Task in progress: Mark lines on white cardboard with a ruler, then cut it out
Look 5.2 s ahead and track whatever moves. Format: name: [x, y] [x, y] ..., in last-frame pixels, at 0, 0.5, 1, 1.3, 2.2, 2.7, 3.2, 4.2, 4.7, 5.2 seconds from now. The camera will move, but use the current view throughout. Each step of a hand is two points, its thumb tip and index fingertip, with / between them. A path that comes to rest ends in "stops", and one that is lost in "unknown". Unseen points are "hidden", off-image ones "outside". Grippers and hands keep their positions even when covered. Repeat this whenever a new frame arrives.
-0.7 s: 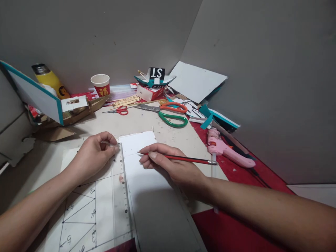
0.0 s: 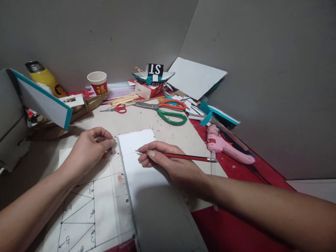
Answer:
red pencil: [176, 155] [176, 155] [175, 156] [175, 156] [199, 123] [157, 137] [158, 138] [157, 137] [156, 138] [188, 131]
left hand: [117, 141]/[113, 142] [117, 142]/[112, 142] [119, 171]/[118, 147] [121, 171]/[119, 146] [121, 171]/[120, 147] [121, 171]/[120, 147] [121, 171]/[119, 146] [118, 170]/[118, 145] [118, 170]/[116, 145] [117, 166]/[113, 135]
right hand: [145, 151]/[140, 152] [144, 151]/[140, 152] [143, 152]/[138, 152] [143, 152]/[138, 153] [158, 120]/[151, 119] [132, 141]/[127, 146] [132, 141]/[129, 145] [133, 142]/[132, 144] [132, 143]/[132, 143] [146, 122]/[134, 129]

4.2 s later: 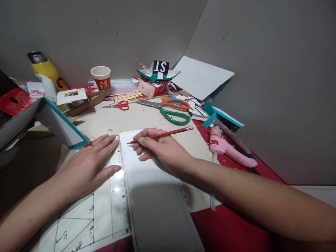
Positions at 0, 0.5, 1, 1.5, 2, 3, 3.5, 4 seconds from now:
red pencil: [160, 135] [159, 136] [195, 129] [171, 136] [174, 176] [185, 155] [188, 153] [189, 153]
clear plastic ruler: [119, 183] [118, 183] [116, 185] [117, 185] [131, 159] [148, 151] [151, 150] [152, 151]
left hand: [119, 167]/[119, 142] [119, 167]/[117, 141] [118, 163]/[114, 131] [117, 157]/[114, 130] [107, 141]/[99, 133] [129, 176]/[131, 164] [129, 178]/[133, 167] [128, 179]/[134, 168]
right hand: [136, 139]/[134, 141] [135, 140]/[134, 141] [151, 119]/[138, 126] [144, 131]/[138, 135] [147, 181]/[144, 150] [172, 152]/[162, 143] [175, 151]/[164, 143] [177, 150]/[165, 143]

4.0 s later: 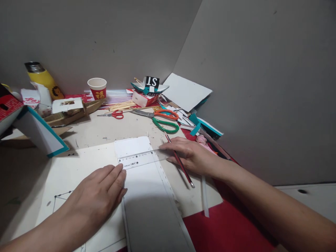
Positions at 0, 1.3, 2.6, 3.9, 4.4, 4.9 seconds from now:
red pencil: [179, 160] [179, 162] [190, 139] [171, 145] stops
clear plastic ruler: [145, 158] [144, 158] [139, 145] [142, 143] stops
left hand: [123, 187]/[129, 176] [125, 185]/[125, 173] [105, 161]/[112, 150] [117, 146]/[123, 146] [118, 146]/[124, 146] [119, 148]/[124, 148]
right hand: [168, 158]/[157, 151] [168, 157]/[157, 151] [165, 142]/[161, 142] [157, 144]/[151, 139] stops

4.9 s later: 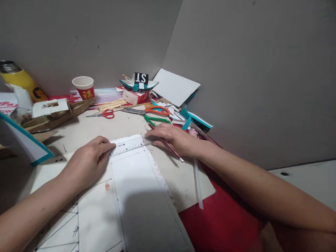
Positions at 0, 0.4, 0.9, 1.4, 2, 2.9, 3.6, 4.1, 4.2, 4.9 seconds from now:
red pencil: [165, 142] [165, 142] [166, 143] [166, 144] [166, 144] [166, 144] [165, 144] [148, 152] [139, 155] [138, 158]
left hand: [110, 150]/[116, 149] [110, 150]/[116, 148] [110, 150]/[116, 150] [110, 150]/[117, 149] [110, 151]/[118, 150] [112, 151]/[119, 147] [111, 152]/[121, 150] [110, 152]/[121, 154] [110, 153]/[119, 157] [109, 153]/[118, 157]
right hand: [151, 144]/[146, 139] [151, 144]/[145, 139] [151, 145]/[145, 139] [151, 145]/[145, 140] [151, 145]/[145, 140] [151, 145]/[146, 142] [151, 144]/[145, 142] [129, 154]/[119, 157] [124, 158]/[119, 159] [124, 158]/[123, 163]

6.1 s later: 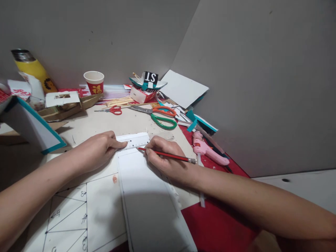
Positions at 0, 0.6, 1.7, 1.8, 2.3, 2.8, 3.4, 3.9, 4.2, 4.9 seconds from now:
red pencil: [166, 155] [177, 153] [196, 153] [176, 141] [183, 137] [173, 151] [166, 150] [172, 149] [186, 148] [203, 145]
clear plastic ruler: [144, 141] [143, 142] [142, 140] [141, 140] [150, 131] [140, 130] stops
long white cardboard strip: [150, 193] [150, 193] [150, 193] [150, 193] [150, 193] [150, 193] [150, 194] [150, 195] [155, 195] [157, 180]
flattened teal and white cardboard box: [19, 123] [19, 123] [19, 123] [19, 123] [19, 123] [19, 123] [19, 123] [19, 123] [19, 123] outside
left hand: [118, 147]/[128, 149] [121, 147]/[128, 149] [115, 140]/[121, 134] [114, 139]/[119, 131] [113, 146]/[119, 132] [116, 152]/[116, 143] [112, 150]/[112, 147] [110, 142]/[109, 146] [114, 132]/[114, 136] outside
right hand: [150, 151]/[150, 156] [159, 148]/[158, 153] [170, 138]/[162, 133] [164, 143]/[157, 132] [168, 133]/[161, 125] [157, 148]/[150, 134] [152, 152]/[144, 138] [154, 150]/[148, 131] [158, 152]/[152, 147] [171, 142]/[166, 136]

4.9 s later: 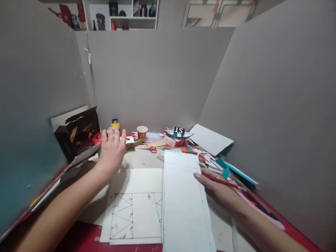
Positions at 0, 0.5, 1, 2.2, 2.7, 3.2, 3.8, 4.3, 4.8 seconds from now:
red pencil: [220, 181] [216, 182] [217, 178] [220, 178] [220, 176] [218, 179] [218, 178] [238, 143] [229, 134]
long white cardboard strip: [185, 203] [184, 200] [183, 195] [184, 204] [183, 200] [182, 205] [180, 201] [169, 189] [169, 191]
flattened teal and white cardboard box: [71, 172] [57, 168] [76, 141] hidden hidden [95, 138] [120, 127] stops
left hand: [122, 143]/[125, 133] [95, 130]/[93, 126] [98, 107]/[96, 102] unknown
right hand: [194, 173]/[191, 170] [191, 176]/[190, 171] [191, 172]/[190, 168] [194, 173]/[190, 171] [195, 170]/[191, 168] [194, 171]/[189, 168] [195, 170]/[190, 170] [226, 141]/[232, 139] [217, 131]/[222, 128]

